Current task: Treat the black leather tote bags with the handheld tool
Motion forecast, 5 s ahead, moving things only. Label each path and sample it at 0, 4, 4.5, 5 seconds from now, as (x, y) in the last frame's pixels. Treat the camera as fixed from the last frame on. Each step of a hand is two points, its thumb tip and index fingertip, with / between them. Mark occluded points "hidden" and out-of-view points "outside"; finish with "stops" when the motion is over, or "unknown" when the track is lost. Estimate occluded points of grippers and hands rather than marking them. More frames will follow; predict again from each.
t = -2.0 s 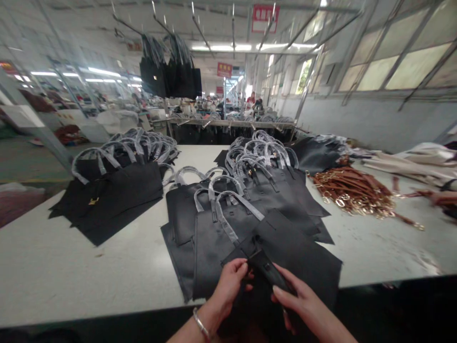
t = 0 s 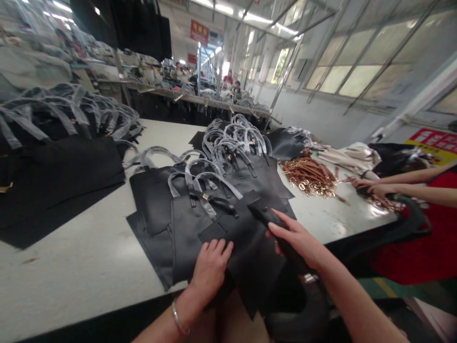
black handheld nozzle tool with hose: (280, 233) (296, 245) (311, 256) (325, 266)
black leather tote panel with wrapped handle and gold clasp: (246, 248) (231, 261) (276, 254) (232, 271)
left hand: (222, 256)/(234, 243) (253, 229)/(245, 218) (258, 189)/(259, 204) (215, 202)/(213, 218)
right hand: (267, 224)/(266, 211) (298, 246)/(294, 235) unknown

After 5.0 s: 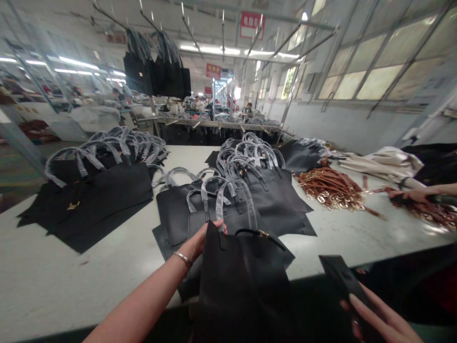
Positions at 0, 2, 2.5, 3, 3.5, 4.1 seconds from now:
black handheld nozzle tool with hose: (350, 291) hidden (266, 254) (281, 261) (278, 257) (294, 270)
black leather tote panel with wrapped handle and gold clasp: (243, 286) hidden (226, 270) (237, 284) (235, 283) (246, 286)

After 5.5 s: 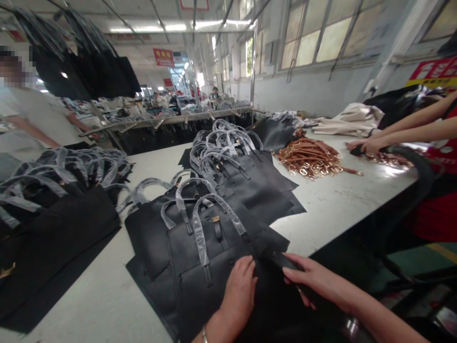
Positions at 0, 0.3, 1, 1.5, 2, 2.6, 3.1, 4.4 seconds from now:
black handheld nozzle tool with hose: (296, 275) (283, 265) (250, 274) (227, 280) (213, 274) (214, 281) (184, 289) (206, 279)
black leather tote panel with wrapped handle and gold clasp: (239, 295) (240, 297) (235, 303) (231, 305) (222, 302) stops
left hand: (251, 277)/(258, 263) (252, 278)/(259, 265) (242, 311)/(251, 299) (212, 303)/(218, 299) (212, 306)/(215, 302) (212, 314)/(210, 325) (212, 312)/(210, 318) (174, 293)/(174, 285)
right hand: (282, 266)/(278, 256) (272, 253)/(271, 257) (235, 270)/(235, 258) (213, 275)/(215, 276) (197, 269)/(202, 265) (199, 279)/(205, 279) (167, 295)/(178, 293) (191, 288)/(201, 265)

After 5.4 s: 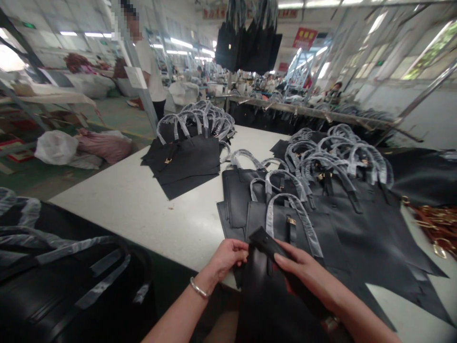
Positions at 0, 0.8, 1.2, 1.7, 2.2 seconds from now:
black handheld nozzle tool with hose: (282, 261) (316, 284) (325, 292) (327, 293) (343, 297)
black leather tote panel with wrapped handle and gold clasp: (289, 300) (304, 298) (312, 298) (310, 296) (313, 304)
left hand: (252, 258)/(254, 254) (277, 230)/(279, 222) (291, 221)/(295, 224) (291, 227)/(284, 228) (302, 253)/(289, 248)
right hand: (277, 254)/(272, 241) (316, 300)/(312, 264) (324, 309)/(323, 275) (327, 305)/(325, 274) (345, 314)/(336, 277)

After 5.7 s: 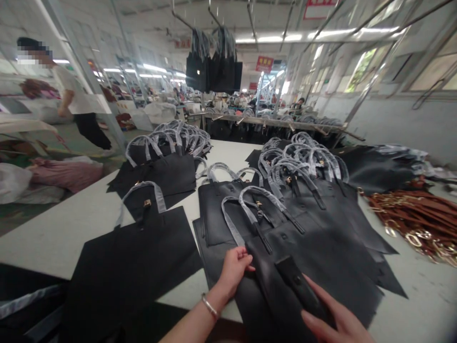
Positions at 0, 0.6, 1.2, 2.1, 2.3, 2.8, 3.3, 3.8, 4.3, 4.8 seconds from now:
black handheld nozzle tool with hose: (319, 293) (267, 271) (267, 265) (278, 265) (267, 272) (282, 261) (273, 272) (266, 264) (306, 284) (288, 276)
black leather tote panel with wrapped handle and gold clasp: (293, 291) (287, 286) (291, 285) (280, 289) (280, 297) (270, 292) (266, 297) (263, 297) (268, 301) (269, 308)
left hand: (252, 257)/(254, 257) (253, 260)/(252, 251) (250, 257)/(252, 254) (245, 255)/(249, 249) (246, 258)/(249, 252) (233, 256)/(238, 247) (243, 272)/(250, 273) (246, 278)/(252, 276) (261, 296)/(268, 277) (260, 312)/(268, 295)

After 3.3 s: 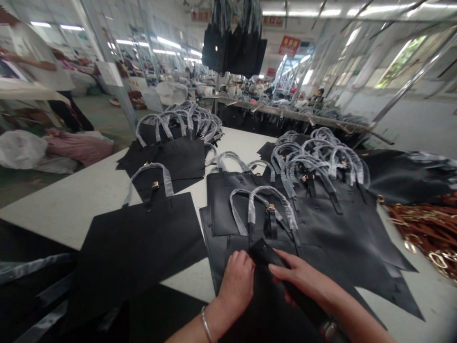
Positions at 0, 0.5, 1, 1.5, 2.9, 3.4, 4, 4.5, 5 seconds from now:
black handheld nozzle tool with hose: (283, 273) (276, 264) (319, 291) (300, 280) (348, 309) (386, 329) (373, 326) (333, 290) (333, 290)
black leather tote panel with wrapped handle and gold clasp: (271, 295) (269, 294) (274, 300) (275, 308) (279, 318) (280, 317) (279, 312) (280, 285) (281, 288)
left hand: (249, 267)/(255, 268) (252, 273)/(258, 272) (267, 294)/(275, 276) (265, 309)/(274, 294) (298, 308)/(304, 307) (298, 307)/(305, 308) (297, 307)/(305, 308) (281, 230)/(284, 233) (277, 243)/(272, 242)
right hand: (267, 263)/(263, 252) (262, 250)/(261, 247) (308, 280)/(303, 271) (282, 270)/(277, 256) (328, 281)/(325, 282) (358, 291)/(358, 299) (354, 296)/(346, 286) (330, 293)/(340, 277) (330, 288)/(339, 273)

